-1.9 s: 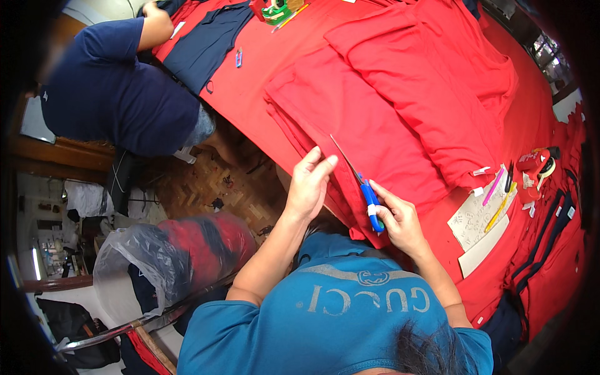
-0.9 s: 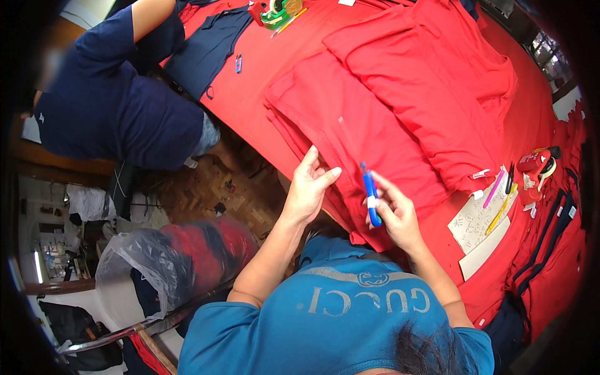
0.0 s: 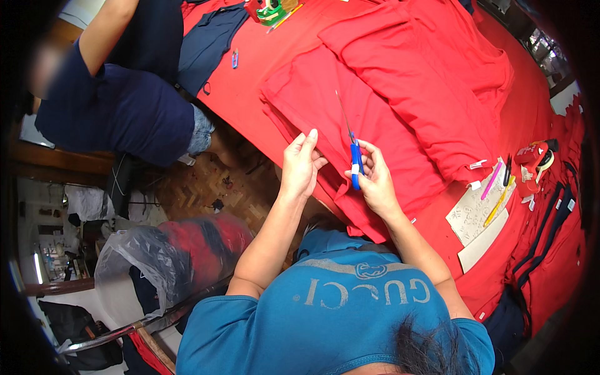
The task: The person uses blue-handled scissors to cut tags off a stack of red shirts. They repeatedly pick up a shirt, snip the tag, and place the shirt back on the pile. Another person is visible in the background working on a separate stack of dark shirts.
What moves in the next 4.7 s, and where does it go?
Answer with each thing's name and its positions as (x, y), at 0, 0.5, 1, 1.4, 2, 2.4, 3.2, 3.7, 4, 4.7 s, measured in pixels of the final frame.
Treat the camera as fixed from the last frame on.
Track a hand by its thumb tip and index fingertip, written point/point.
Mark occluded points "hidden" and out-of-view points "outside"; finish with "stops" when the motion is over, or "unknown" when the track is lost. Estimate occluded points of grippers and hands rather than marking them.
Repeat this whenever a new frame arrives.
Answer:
blue-handled scissors: (354, 148) (348, 154) (382, 150) (412, 181) (412, 181) (412, 181) (412, 181) (412, 181) (391, 158) (375, 60)
red sleeveless shirt: (361, 131) (361, 130) (349, 139) (361, 144) (360, 136) (353, 138) (349, 122) (353, 122) (351, 128) (356, 125)
small white sticker: hidden hidden hidden hidden hidden (527, 196) (347, 132) (338, 135) (332, 132) hidden
left hand: (313, 131)/(317, 136) (271, 97)/(282, 92) (289, 109)/(292, 111) (293, 140)/(294, 135) (310, 135)/(315, 138) (314, 137)/(316, 133) (329, 143)/(328, 124) (330, 138)/(326, 121) (333, 131)/(338, 128) (278, 94)/(263, 93)
right hand: (352, 171)/(356, 143) (353, 176)/(354, 149) (392, 167)/(395, 150) (484, 161)/(483, 154) (540, 175)/(540, 176) (537, 182)/(538, 182) (349, 131)/(354, 121) (343, 137)/(355, 133) (392, 161)/(397, 147) (366, 73)/(381, 60)

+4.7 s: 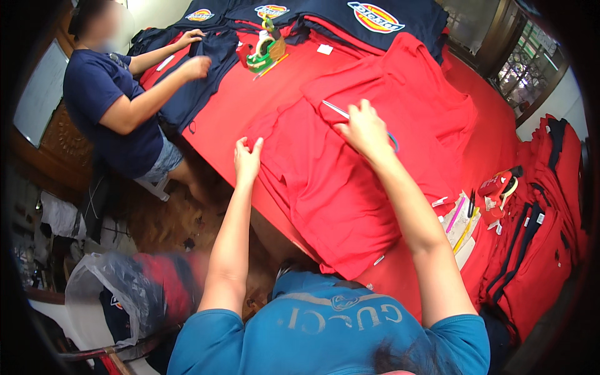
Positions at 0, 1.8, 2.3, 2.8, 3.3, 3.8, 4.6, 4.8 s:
blue-handled scissors: (349, 116) (264, 226) (334, 283) (373, 227) (401, 177) (419, 217) (438, 261) (428, 278)
red sleeveless shirt: (328, 173) hidden (145, 282) (219, 81) (360, 169) (360, 166) (371, 170) (349, 189)
right hand: (340, 127)/(354, 114) (253, 221)/(241, 210) (298, 304)/(285, 291) (485, 15)/(486, 17) (409, 176)/(413, 161) (417, 226)/(423, 210) (416, 284)/(438, 247) (410, 305)/(429, 264)

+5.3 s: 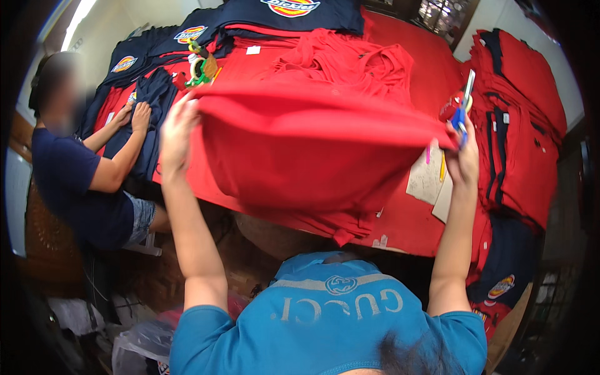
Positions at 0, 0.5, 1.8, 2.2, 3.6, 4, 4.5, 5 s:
blue-handled scissors: (462, 114) (444, 207) hidden (452, 215) stops
red sleeveless shirt: (309, 141) (314, 147) (268, 152) (293, 25) (298, 150) (306, 168) (383, 269) (489, 148)
left hand: (187, 114)/(186, 101) (233, 175)/(226, 167) (154, 150)/(156, 146) (159, 101)/(159, 91) (206, 191)/(212, 187) (108, 140)/(112, 126) (149, 78)/(158, 61) (376, 16)/(383, 11)
right hand: (455, 130)/(458, 114) (445, 216)/(448, 209) (462, 131)/(452, 115) (423, 102)/(421, 82) (400, 205)/(400, 198) (460, 205)/(475, 185) (480, 334)/(488, 336) (550, 186)/(549, 184)

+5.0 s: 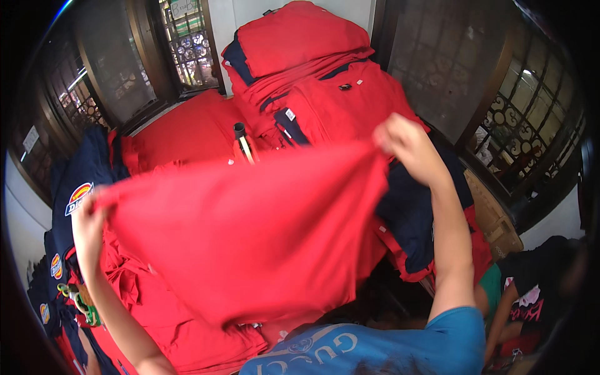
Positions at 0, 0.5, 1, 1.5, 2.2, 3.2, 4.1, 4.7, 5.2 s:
blue-handled scissors: (324, 252) (324, 252) (324, 252) (324, 252) (324, 252) (317, 241) (229, 334) (238, 342) (241, 259)
red sleeveless shirt: (258, 230) (302, 21) hidden hidden hidden hidden hidden hidden hidden
red sleeveless shirt: (178, 328) (178, 328) (178, 328) (178, 328) (194, 333) (196, 342) (188, 336) (195, 326) (185, 344)
left hand: (96, 208)/(98, 192) (240, 68)/(232, 50) (178, 294)/(166, 281) (177, 347)/(157, 338) (143, 339)/(129, 337) (168, 354)/(178, 352) (143, 342)/(147, 330) (117, 330)/(113, 333) (121, 313)/(112, 297)
right hand: (392, 136)/(389, 135) (358, 5)/outside (305, 277)/(300, 274) (261, 315)/(262, 301) (274, 320)/(271, 309) (321, 250)/(317, 239) (242, 347)/(227, 330) (249, 349)/(230, 337) (242, 268)/(239, 242)

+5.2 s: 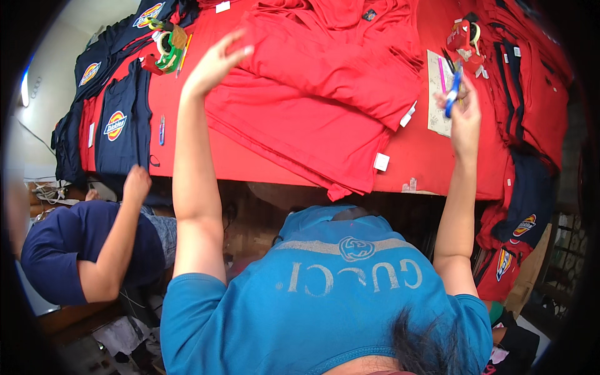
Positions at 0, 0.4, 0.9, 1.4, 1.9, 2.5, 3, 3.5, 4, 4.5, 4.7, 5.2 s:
blue-handled scissors: (455, 89) (372, 167) (391, 167) (410, 174) (384, 168) (405, 160) (389, 149) (385, 180) (387, 175) (387, 166) stops
red sleeveless shirt: (295, 127) (291, 131) (286, 130) (299, 131) (287, 132) (289, 128) (300, 132) (307, 125) (309, 121) (311, 113) stops
left hand: (248, 49)/(242, 34) (227, 119)/(227, 121) (194, 109)/(191, 107) (213, 100)/(204, 112) (203, 99)/(208, 107) (262, 130)/(265, 127) (313, 128)/(320, 133) (345, 157)/(346, 148) (349, 153)/(346, 140) (353, 145)/(349, 132) (354, 140)/(349, 131) (353, 134)/(349, 127)
right hand: (452, 96)/(461, 78) (377, 177)/(374, 152) (391, 187)/(396, 161) (407, 189)/(415, 168) (377, 185)/(391, 164) (401, 174)/(413, 152) (393, 171)/(392, 142) (399, 205)/(397, 175) (398, 200)/(399, 169) (399, 191)/(399, 160) (404, 185)/(397, 162) (418, 171)/(392, 174)

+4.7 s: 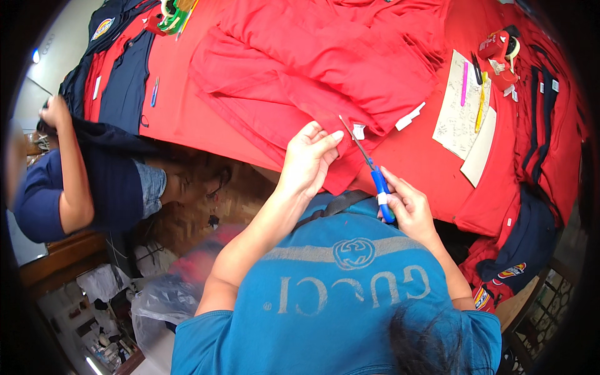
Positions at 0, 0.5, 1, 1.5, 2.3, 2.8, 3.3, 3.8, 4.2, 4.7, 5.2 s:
blue-handled scissors: (375, 174) (375, 171) (376, 171) (372, 171) (361, 180) (355, 176) (346, 157) (342, 140) (334, 134) (340, 110) (298, 108)
red sleeveless shirt: (291, 98) (286, 96) (287, 101) (284, 101) (282, 106) (281, 108) (277, 106) (274, 98) (275, 92) (274, 95) (277, 104)
left hand: (336, 134)/(334, 123) (336, 128)/(333, 118) (325, 134)/(328, 127) (335, 144)/(338, 128) (319, 153)/(319, 138) (312, 156)/(305, 137) (321, 149)/(308, 116) (317, 133)/(307, 100) (303, 117)/(295, 89) (311, 122)/(300, 97) (224, 76)/(230, 69)
right hand: (386, 197)/(385, 169) (405, 188)/(376, 181) (388, 199)/(390, 164) (384, 199)/(384, 168) (377, 204)/(371, 175) (372, 200)/(364, 169) (364, 177)/(354, 152) (359, 162)/(349, 134) (351, 157)/(346, 126) (345, 131)/(342, 94) (318, 124)/(307, 100)

